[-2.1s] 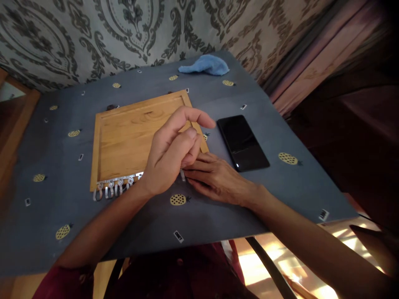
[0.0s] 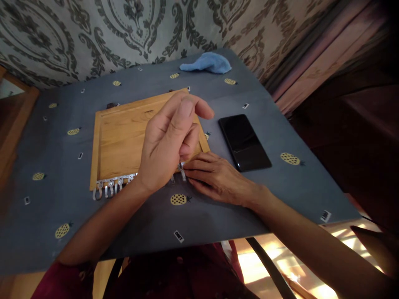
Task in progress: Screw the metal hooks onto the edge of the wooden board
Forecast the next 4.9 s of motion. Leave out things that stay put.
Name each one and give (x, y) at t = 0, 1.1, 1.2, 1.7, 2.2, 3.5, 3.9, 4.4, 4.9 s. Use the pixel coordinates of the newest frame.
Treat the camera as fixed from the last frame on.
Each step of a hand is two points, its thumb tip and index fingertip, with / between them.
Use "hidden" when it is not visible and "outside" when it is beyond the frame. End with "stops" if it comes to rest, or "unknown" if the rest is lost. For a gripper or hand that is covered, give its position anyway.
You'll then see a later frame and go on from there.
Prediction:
yellow-handled screwdriver: hidden hidden hidden hidden hidden hidden hidden (127, 151) (51, 195)
left hand: (197, 92)/(209, 119) (224, 118)/(227, 128) (225, 121)/(230, 131) (226, 137)/(239, 144) (202, 110)/(217, 117) (211, 127)/(224, 131) (209, 143)/(226, 150) (59, 108)/(57, 109) outside
right hand: (188, 181)/(179, 175) (189, 180)/(181, 178) (189, 180)/(183, 178) (191, 180)/(185, 180) (188, 180)/(181, 179) (189, 180)/(181, 176) (190, 180)/(183, 178) (189, 181)/(180, 179) (194, 175)/(182, 175)

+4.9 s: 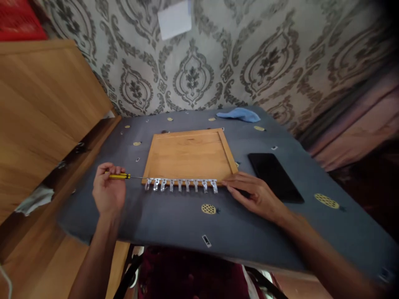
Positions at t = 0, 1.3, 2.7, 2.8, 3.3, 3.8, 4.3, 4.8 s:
yellow-handled screwdriver: (123, 176) (161, 144) stops
right hand: (228, 186)/(217, 185) (254, 201)/(246, 203) (272, 219)/(264, 212) (272, 219)/(264, 213) (271, 221)/(262, 214) (272, 221)/(263, 215) (270, 221)/(263, 215) (267, 218)/(261, 214)

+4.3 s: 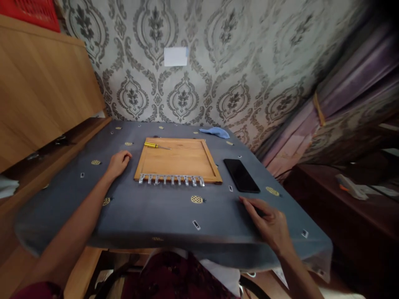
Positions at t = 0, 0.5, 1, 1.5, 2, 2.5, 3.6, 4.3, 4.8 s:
yellow-handled screwdriver: (155, 145) (155, 145) (156, 141) (197, 158) (235, 161) (235, 172) (221, 152) (216, 154) (213, 154)
right hand: (245, 201)/(239, 201) (242, 200)/(237, 201) (239, 196)/(236, 196) (195, 152)/(188, 140) (237, 143)/(221, 146) (241, 154)/(228, 160) (219, 136)/(213, 138) (215, 137)/(209, 138) (211, 142)/(206, 154)

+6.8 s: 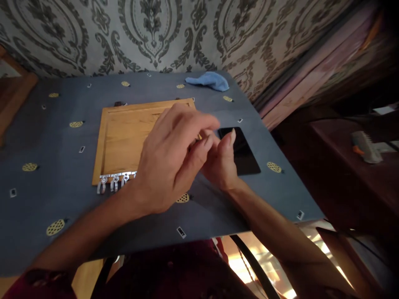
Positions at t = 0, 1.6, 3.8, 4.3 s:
left hand: (211, 138)/(223, 134) (267, 101)/(264, 146) (283, 97)/(249, 153) (238, 104)/(234, 153)
right hand: (226, 123)/(176, 120) (196, 130)/(188, 142) (196, 130)/(184, 141) (202, 129)/(188, 142)

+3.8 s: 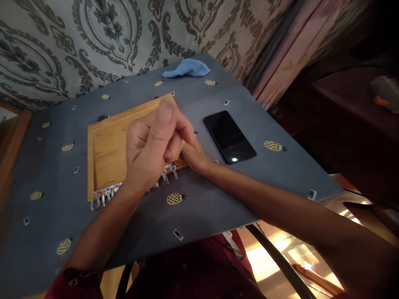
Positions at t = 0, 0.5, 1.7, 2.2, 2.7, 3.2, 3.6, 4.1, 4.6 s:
yellow-handled screwdriver: hidden hidden hidden hidden hidden (172, 162) (151, 145) hidden hidden
right hand: (169, 129)/(163, 143) (170, 127)/(165, 143) (169, 131)/(172, 149) (168, 131)/(166, 147) (168, 131)/(170, 149) (168, 129)/(169, 149) (168, 129)/(163, 143) (170, 130)/(171, 149) (169, 130)/(172, 149)

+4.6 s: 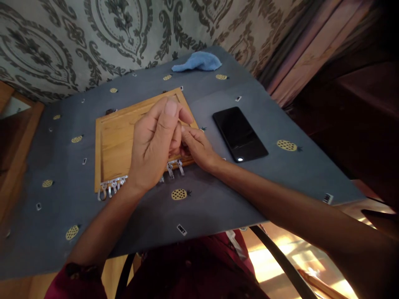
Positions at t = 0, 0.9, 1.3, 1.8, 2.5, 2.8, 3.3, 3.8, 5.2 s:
left hand: (181, 96)/(197, 126) (190, 106)/(196, 128) (185, 111)/(192, 127) (178, 118)/(186, 122) (177, 119)/(190, 121) (176, 118)/(188, 122) (177, 130)/(193, 124) (176, 133)/(191, 124) (161, 128)/(169, 118)

